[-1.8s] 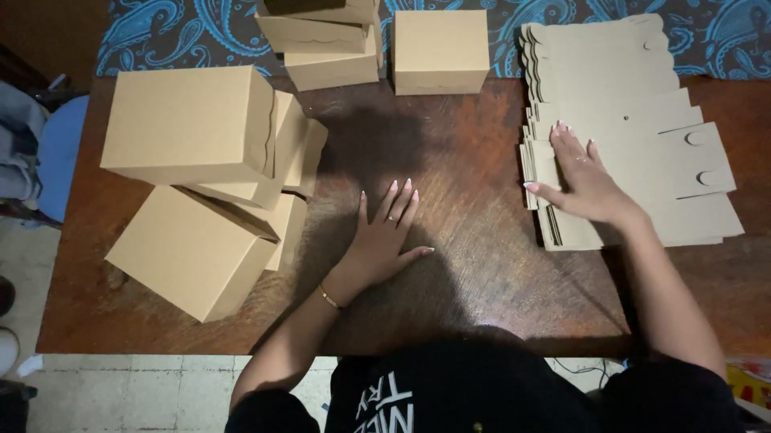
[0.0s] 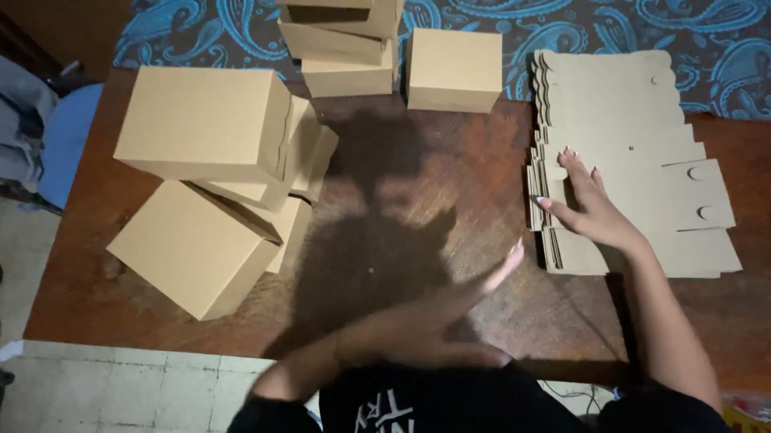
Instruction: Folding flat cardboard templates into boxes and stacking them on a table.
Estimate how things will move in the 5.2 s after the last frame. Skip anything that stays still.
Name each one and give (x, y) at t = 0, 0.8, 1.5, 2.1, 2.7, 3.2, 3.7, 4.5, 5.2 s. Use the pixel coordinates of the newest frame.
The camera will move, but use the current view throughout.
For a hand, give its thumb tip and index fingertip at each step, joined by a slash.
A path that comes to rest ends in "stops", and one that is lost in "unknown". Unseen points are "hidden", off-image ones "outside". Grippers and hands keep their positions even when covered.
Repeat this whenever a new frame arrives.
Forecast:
flat cardboard box template: (629, 159) (628, 160) (629, 157) (629, 157) (630, 156) (471, 221) (442, 243) stops
left hand: (502, 363)/(519, 250) (551, 251)/(564, 188) (548, 244)/(558, 192) (546, 245)/(558, 202) (479, 131)/(516, 115) (424, 155)/(422, 143) (415, 173)/(373, 128) (408, 173)/(418, 136) (428, 181)/(418, 142)
right hand: (542, 202)/(562, 152) (575, 193)/(572, 153) (594, 208)/(612, 225) unknown

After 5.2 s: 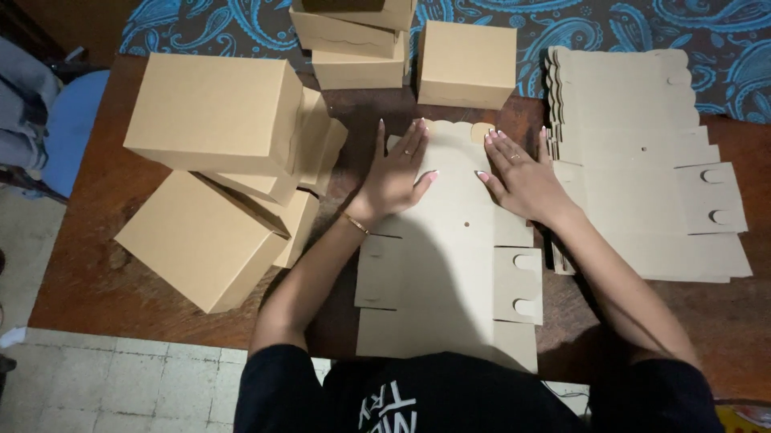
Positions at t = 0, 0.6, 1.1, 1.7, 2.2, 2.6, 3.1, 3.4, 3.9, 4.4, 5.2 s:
left hand: (437, 177)/(427, 136) (436, 174)/(426, 133) (440, 106)/(390, 55) (437, 77)/(392, 26) (439, 99)/(397, 52) (455, 140)/(451, 94) (430, 166)/(410, 120) (427, 165)/(419, 128) (427, 165)/(419, 128) (431, 189)/(391, 133) (454, 221)/(430, 153)
right hand: (480, 176)/(486, 145) (478, 179)/(486, 143) (480, 178)/(488, 138) (479, 177)/(488, 138) (480, 178)/(487, 138) (478, 178)/(486, 140) (476, 178)/(484, 140) (487, 181)/(527, 126) (463, 211)/(479, 163) (450, 227)/(469, 173) (452, 229)/(469, 173)

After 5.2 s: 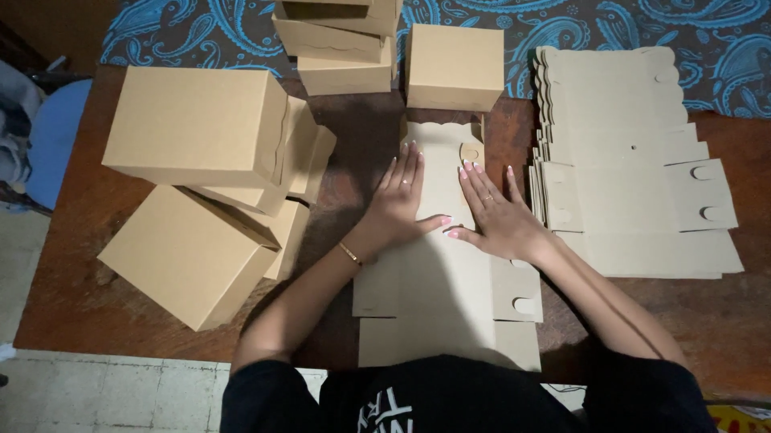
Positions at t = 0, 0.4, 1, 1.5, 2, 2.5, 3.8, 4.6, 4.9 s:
left hand: (447, 226)/(421, 158) (446, 225)/(420, 159) (447, 224)/(422, 158) (447, 226)/(421, 159) (391, 255)/(354, 206) (423, 251)/(423, 209) (445, 280)/(440, 227) (447, 289)/(440, 228) (450, 288)/(439, 229)
right hand: (445, 234)/(461, 176) (462, 251)/(477, 194) (506, 256)/(498, 212) (466, 301)/(473, 233) (463, 305)/(471, 232) (463, 306)/(471, 234) (521, 313)/(529, 248) (470, 339)/(465, 269) (523, 324)/(497, 286)

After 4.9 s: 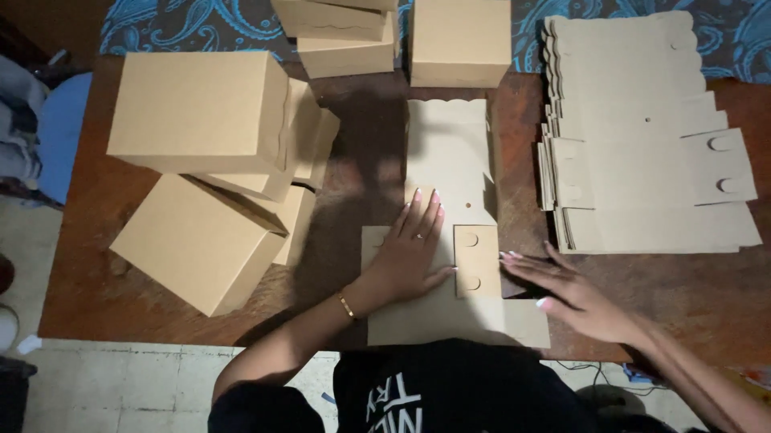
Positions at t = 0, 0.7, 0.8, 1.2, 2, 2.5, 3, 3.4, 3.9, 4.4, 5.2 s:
left hand: (455, 271)/(443, 212) (458, 274)/(443, 212) (457, 274)/(442, 211) (370, 248)/(372, 207) (448, 307)/(437, 255) (459, 309)/(451, 252) (454, 304)/(447, 248) (426, 131)/(394, 106) (399, 134)/(419, 106) (416, 166)/(436, 140) (454, 212)/(456, 176)
right hand: (529, 304)/(503, 267) (474, 319)/(466, 266) (466, 318)/(461, 265) (467, 316)/(461, 264) (466, 315)/(461, 262) (463, 317)/(458, 263) (471, 308)/(469, 273) (507, 130)/(521, 119) (512, 141)/(503, 120) (482, 168)/(472, 145) (474, 190)/(471, 148)

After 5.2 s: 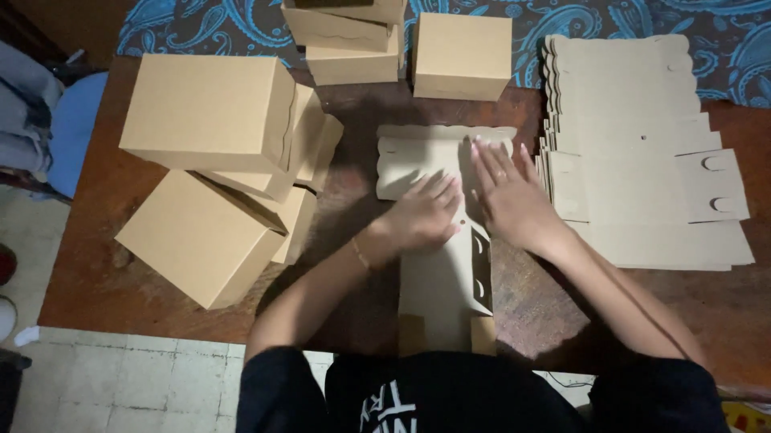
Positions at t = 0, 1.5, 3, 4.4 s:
flat cardboard box template: (446, 235) (446, 245) (445, 250) (445, 209)
left hand: (457, 221)/(460, 185) (371, 194)/(394, 197) (449, 251)/(451, 196) (375, 277)/(418, 230)
right hand: (477, 199)/(476, 158) (522, 206)/(506, 204) (493, 242)/(481, 205) (567, 286)/(515, 248)

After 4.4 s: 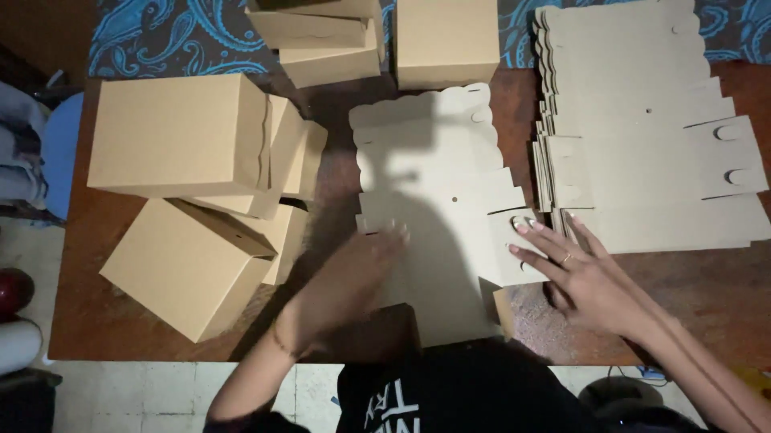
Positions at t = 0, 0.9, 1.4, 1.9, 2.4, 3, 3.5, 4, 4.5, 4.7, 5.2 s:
flat cardboard box template: (438, 214) (459, 219) (467, 211) (462, 211) (458, 213) (454, 204) (454, 205) (450, 204) (448, 208) (451, 213) (448, 220)
left hand: (372, 290)/(411, 239) (383, 305)/(389, 307) (405, 279)/(391, 243) (452, 332)/(458, 276) (394, 316)/(388, 250) (385, 222)/(377, 220) (392, 220)/(366, 182) (446, 276)/(444, 220) (380, 187)/(356, 152) (374, 190)/(355, 152) (383, 227)/(384, 217)
right hand: (571, 286)/(513, 251) (542, 338)/(517, 315) (516, 283)/(523, 262) (483, 329)/(466, 284) (530, 305)/(522, 294) (530, 231)/(568, 179) (475, 299)/(466, 237) (474, 291)/(467, 230) (511, 183)/(521, 145) (505, 205)/(529, 138) (545, 228)/(566, 211)

